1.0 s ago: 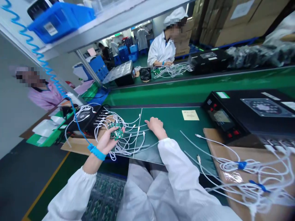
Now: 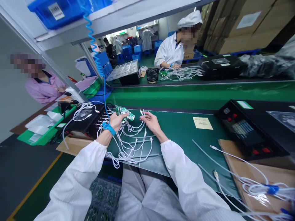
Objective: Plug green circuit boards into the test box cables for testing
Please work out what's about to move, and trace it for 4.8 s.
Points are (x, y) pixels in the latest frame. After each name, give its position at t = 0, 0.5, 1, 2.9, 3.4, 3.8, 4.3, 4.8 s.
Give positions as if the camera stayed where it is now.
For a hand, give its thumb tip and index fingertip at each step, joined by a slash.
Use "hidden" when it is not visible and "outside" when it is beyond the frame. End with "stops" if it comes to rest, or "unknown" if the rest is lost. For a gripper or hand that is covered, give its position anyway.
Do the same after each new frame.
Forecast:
bunch of green circuit boards: (124, 112) (121, 107) (120, 107) (127, 109) (126, 111) (126, 111) (130, 114) (129, 122)
small green circuit board: (131, 116) (130, 112) (129, 111) (132, 110) (133, 111) (133, 111) (135, 113) (142, 115)
left hand: (131, 112)/(127, 111) (131, 108)/(124, 107) (129, 107)/(123, 107) (138, 113)/(129, 108) (137, 115)/(130, 111) (136, 115)/(131, 110) (135, 118)/(132, 108) (131, 115)/(132, 116)
right hand: (140, 116)/(140, 113) (137, 116)/(136, 117) (137, 116)/(136, 117) unknown

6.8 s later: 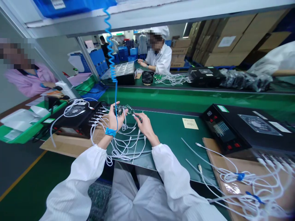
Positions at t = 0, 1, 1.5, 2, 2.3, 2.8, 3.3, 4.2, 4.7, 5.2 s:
bunch of green circuit boards: (119, 110) (114, 121) (116, 125) (128, 126) (127, 124) (123, 122) (116, 114) (118, 110) (120, 113) (119, 115)
white USB test cable: (132, 127) (132, 128) (135, 120) stops
white USB test cable: hidden (127, 133) (126, 134) (127, 136) (126, 135) (126, 130) (123, 129) stops
thin grey test cable: hidden (136, 144) (136, 144) (136, 144) (136, 144) (136, 144) (136, 144) (136, 144) (136, 144) (138, 133)
left hand: (129, 111)/(121, 102) (117, 115)/(116, 115) (122, 119)/(121, 117) (131, 133)/(130, 125) (132, 132)/(129, 126) (131, 125)/(128, 122) (122, 112)/(120, 110) (125, 111)/(120, 107) (128, 114)/(121, 109) (125, 115)/(120, 111)
right hand: (135, 117)/(133, 115) (137, 118)/(136, 119) (134, 131)/(132, 130) (135, 132)/(134, 133) (133, 127)/(132, 128) (130, 120)/(129, 123) (126, 122)/(125, 123) (127, 121)/(124, 124) (126, 123)/(124, 126) (140, 111)/(136, 113)

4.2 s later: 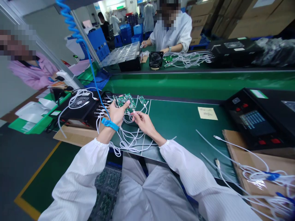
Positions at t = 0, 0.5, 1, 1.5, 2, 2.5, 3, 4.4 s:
bunch of green circuit boards: (123, 101) (125, 103) (125, 106) (128, 108) (130, 108) (131, 110) (133, 109) (136, 123)
small green circuit board: (132, 104) (133, 107) (132, 109) (134, 106) (134, 106) (136, 106) (137, 107) (147, 112)
white USB test cable: (130, 121) (130, 123) (129, 123) (132, 122) hidden hidden hidden (140, 122)
thin grey test cable: (144, 138) (144, 138) (146, 125) (143, 132) (143, 135) (143, 135) (144, 135) (143, 140)
left hand: (131, 101)/(124, 97) (134, 104)/(127, 99) (131, 105)/(125, 102) (138, 107)/(132, 104) (138, 107)/(134, 104) (136, 109)/(137, 104) (138, 109)/(139, 105) (143, 132)/(139, 126)
right hand: (133, 112)/(130, 116) (132, 114)/(130, 118) (148, 101)/(143, 103) (139, 106)/(137, 105) (138, 106)/(137, 106) (139, 105)/(137, 105) (140, 105)/(138, 106) (152, 125)/(153, 126)

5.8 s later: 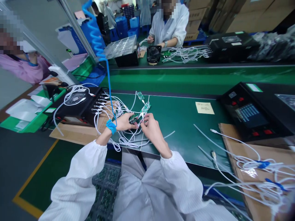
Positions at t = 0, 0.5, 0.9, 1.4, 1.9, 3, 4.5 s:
bunch of green circuit boards: (134, 118) (130, 115) (126, 107) (128, 104) (128, 104) stops
left hand: (141, 130)/(137, 122) (139, 121)/(136, 116) (128, 101)/(127, 96) (133, 96)/(134, 96) (135, 98)/(136, 98) (134, 96)/(134, 94) (138, 100)/(130, 98)
right hand: (142, 122)/(142, 117) (139, 115)/(141, 116) (138, 115)/(138, 117) (136, 117)/(137, 119) (136, 116)/(135, 118) (134, 117)/(133, 121) (138, 116)/(137, 117)

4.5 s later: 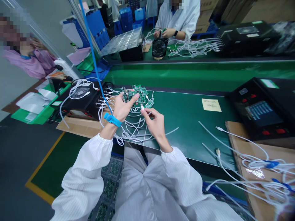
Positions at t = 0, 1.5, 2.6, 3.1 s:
bunch of green circuit boards: (134, 96) (140, 102) (138, 108) (140, 110)
left hand: (142, 94)/(134, 93) (147, 104)/(144, 98) (147, 109)/(146, 107) (146, 111)/(147, 109)
right hand: (142, 110)/(141, 111) (145, 112)/(147, 113) (148, 110)/(144, 110) (148, 109)/(146, 110)

